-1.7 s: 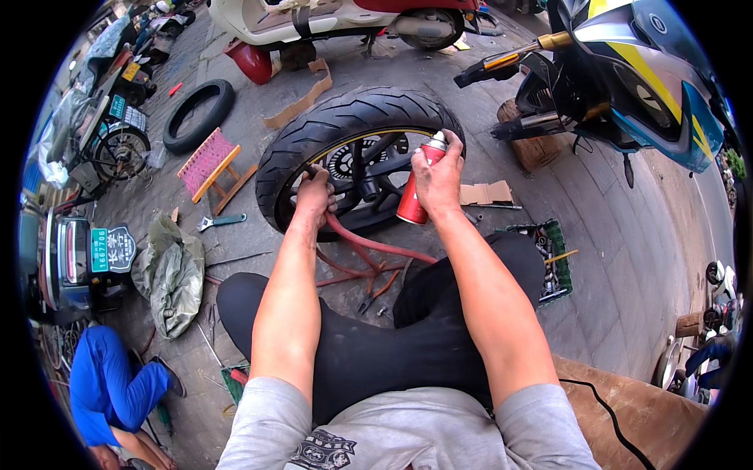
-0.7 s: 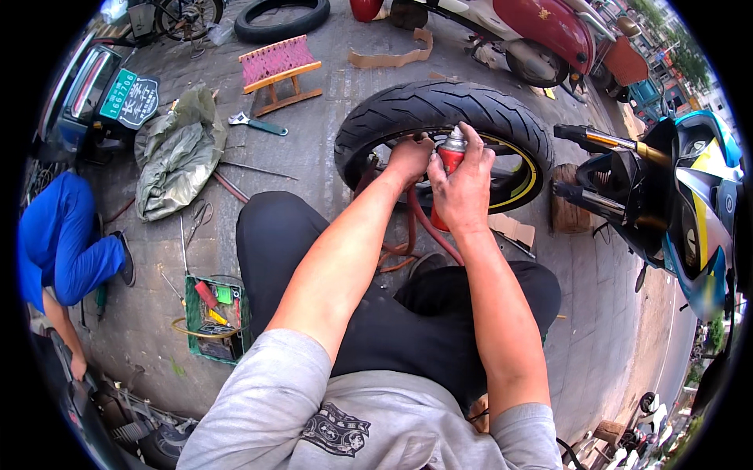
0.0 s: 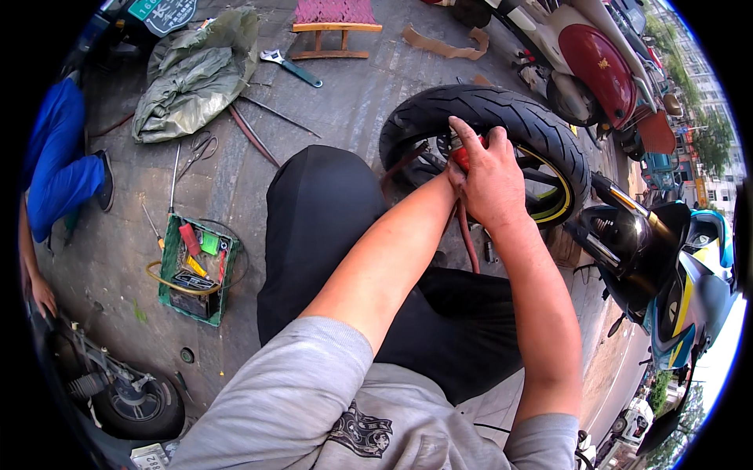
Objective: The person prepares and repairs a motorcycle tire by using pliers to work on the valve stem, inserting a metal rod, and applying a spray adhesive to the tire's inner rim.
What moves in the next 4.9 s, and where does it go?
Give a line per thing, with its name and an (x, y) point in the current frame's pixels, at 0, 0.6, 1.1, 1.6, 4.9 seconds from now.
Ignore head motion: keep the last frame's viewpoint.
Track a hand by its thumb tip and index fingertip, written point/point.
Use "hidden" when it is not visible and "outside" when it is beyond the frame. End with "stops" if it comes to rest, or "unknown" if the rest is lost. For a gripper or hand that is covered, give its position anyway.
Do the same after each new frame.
red rubber air hose: (466, 235) (476, 258) (479, 257) (480, 251) (468, 228)
left hand: (498, 157)/(497, 153) (501, 165)/(498, 161) (505, 161)/(502, 158) (504, 163)/(502, 159) (485, 150)/(481, 138)
right hand: (459, 167)/(457, 121) (462, 162)/(438, 120) (471, 155)/(435, 121) (463, 157)/(430, 123) unknown

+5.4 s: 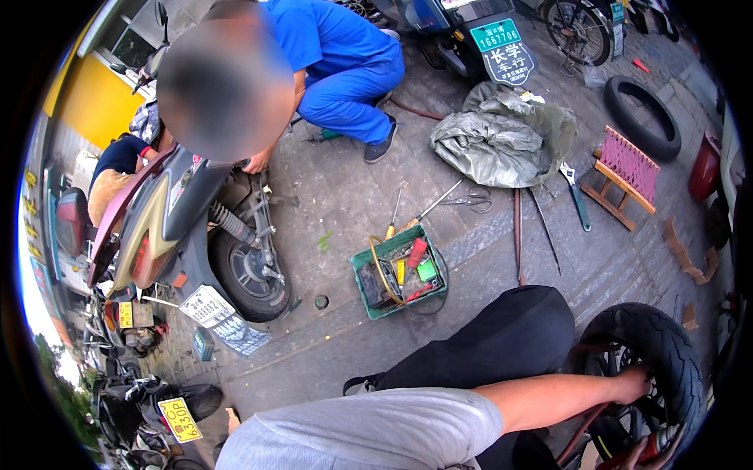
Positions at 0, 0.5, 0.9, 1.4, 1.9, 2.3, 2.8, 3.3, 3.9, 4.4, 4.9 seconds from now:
motorcycle wheel with black tire and yellow rim stripe: (638, 385) (639, 385) (636, 387) (648, 381) (649, 380) (647, 379) (647, 381) (645, 381) (647, 380) (649, 390) (651, 400)
red aerosol spray can: (651, 446) (642, 448) (631, 452) (642, 439) (650, 407) (657, 375) (647, 365) (646, 364) (655, 396) hidden outside
left hand: (647, 384)/(653, 371) (646, 384)/(652, 371) (644, 383)/(649, 370) (656, 373)/(653, 367) (660, 382)/(665, 366) (658, 391)/(672, 374) (657, 391)/(671, 375) (657, 392)/(670, 375) (657, 386)/(663, 371) (654, 377)/(653, 372) (649, 380)/(656, 373)
right hand: (647, 434)/(683, 425) (648, 432)/(683, 422) (640, 432)/(678, 422) (638, 426)/(676, 404) (646, 406)/(670, 374) (642, 386)/(658, 350) (638, 380)/(643, 347) (639, 381)/(642, 345) (645, 405)/(665, 371) unknown

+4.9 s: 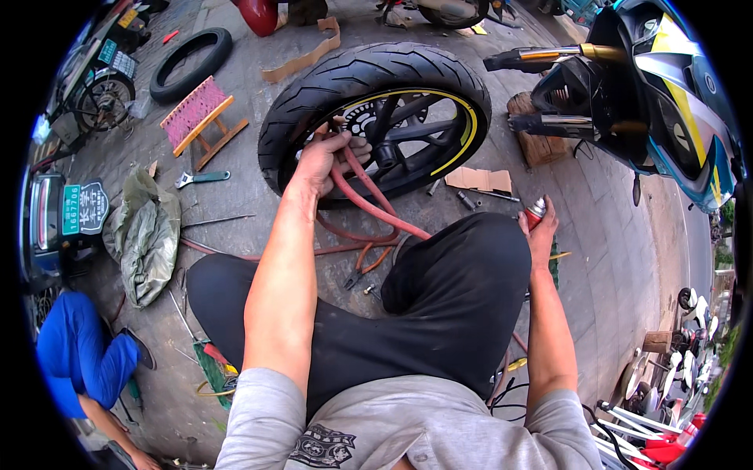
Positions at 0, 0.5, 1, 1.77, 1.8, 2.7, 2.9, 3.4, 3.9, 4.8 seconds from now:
motorcycle wheel with black tire and yellow rim stripe: (376, 125) (378, 123) (386, 131) (379, 127) (379, 127) (353, 133) (337, 140) (286, 153) (278, 165) (274, 170)
red aerosol spray can: (534, 216) (525, 226) (504, 218) hidden hidden (461, 232) stops
red rubber air hose: (376, 211) (367, 217) (382, 217) (376, 219) (377, 219) (356, 219) (336, 238) (313, 267) (310, 285) (304, 287)
left hand: (347, 132)/(345, 121) (340, 145)/(342, 121) (346, 123)/(342, 140) (339, 130)/(339, 143) (338, 131)/(337, 142) (269, 110)/(278, 120) (246, 127)/(259, 142) (233, 164)/(224, 172) (217, 212)/(213, 221) (198, 218)/(200, 234)
right hand: (522, 214)/(548, 195) (515, 224)/(540, 209) (488, 219)/(516, 205) (465, 232)/(486, 212) (467, 223)/(492, 202) (338, 65)/(381, 28) (313, 89)/(346, 33) (250, 178)/(279, 98) (400, 156)/(398, 141) (468, 248)/(481, 247)

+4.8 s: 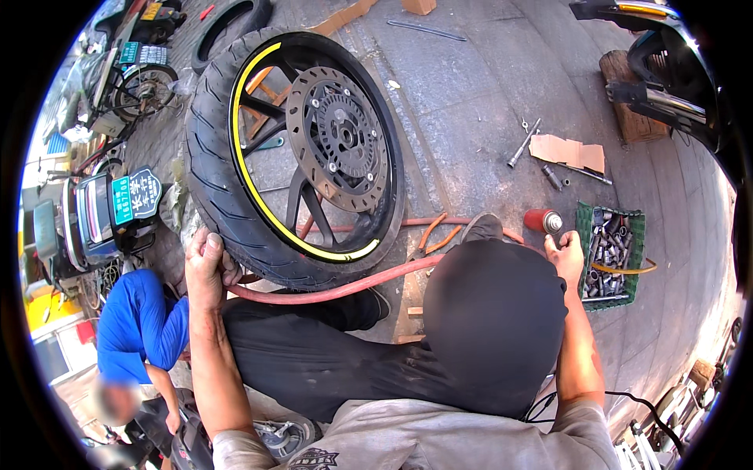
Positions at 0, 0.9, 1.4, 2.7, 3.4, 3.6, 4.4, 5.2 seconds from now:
motorcycle wheel with black tire and yellow rim stripe: (299, 157) (287, 159) (290, 151) (284, 149) (279, 154) (277, 161) (285, 175) (293, 167)
red aerosol spray can: (541, 220) (511, 137) (397, 68) (366, 67) (331, 63) (325, 64) (347, 208) (340, 229)
left hand: (213, 231)/(223, 240) (225, 230)/(234, 222) (221, 240)/(233, 233) (224, 253)/(236, 239) (233, 240)/(237, 226) (233, 232)/(236, 219) (209, 213)/(226, 229) (192, 214)/(219, 239)
right hand: (545, 240)/(561, 241) (519, 116)/(528, 107) (383, 26)/(365, 32) (332, 51)/(339, 31) (285, 55)/(279, 28) (272, 64)/(263, 33) (300, 219)/(272, 175) (346, 252)/(310, 222)

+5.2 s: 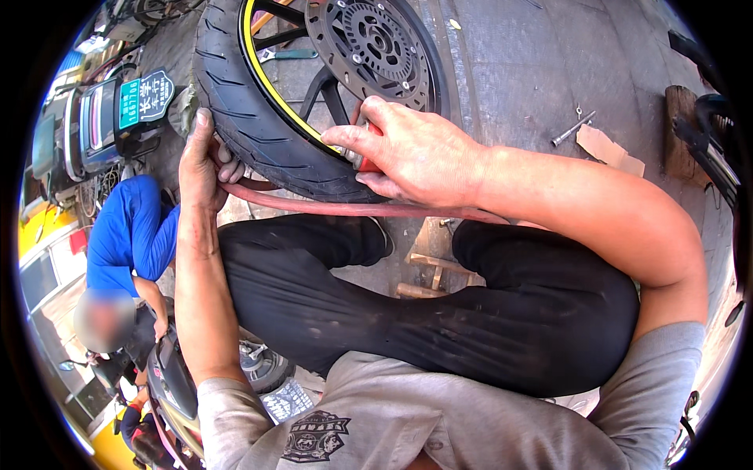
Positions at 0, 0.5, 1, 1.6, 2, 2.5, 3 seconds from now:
motorcycle wheel with black tire and yellow rim stripe: (327, 73) (330, 73) (329, 75) (332, 78) (325, 80) (317, 92) (311, 102)
red aerosol spray can: (369, 150) (414, 162) (450, 159) (467, 128) (474, 104) (448, 62) (473, 103)
red rubber air hose: (353, 209) (357, 208) (367, 211) (370, 215) (368, 220) (392, 231) (404, 241)
left hand: (198, 111)/(224, 141) (195, 107)/(221, 137) (186, 113)/(220, 124) (182, 123)/(213, 135) (178, 137)/(212, 138) (168, 161)/(199, 152) (164, 178)/(190, 162)
right hand: (369, 178)/(335, 135) (416, 184)/(381, 151) (450, 181)/(424, 151) (462, 133)/(456, 103) (450, 87)/(453, 63) (423, 46)/(424, 27) (446, 87)/(444, 66)

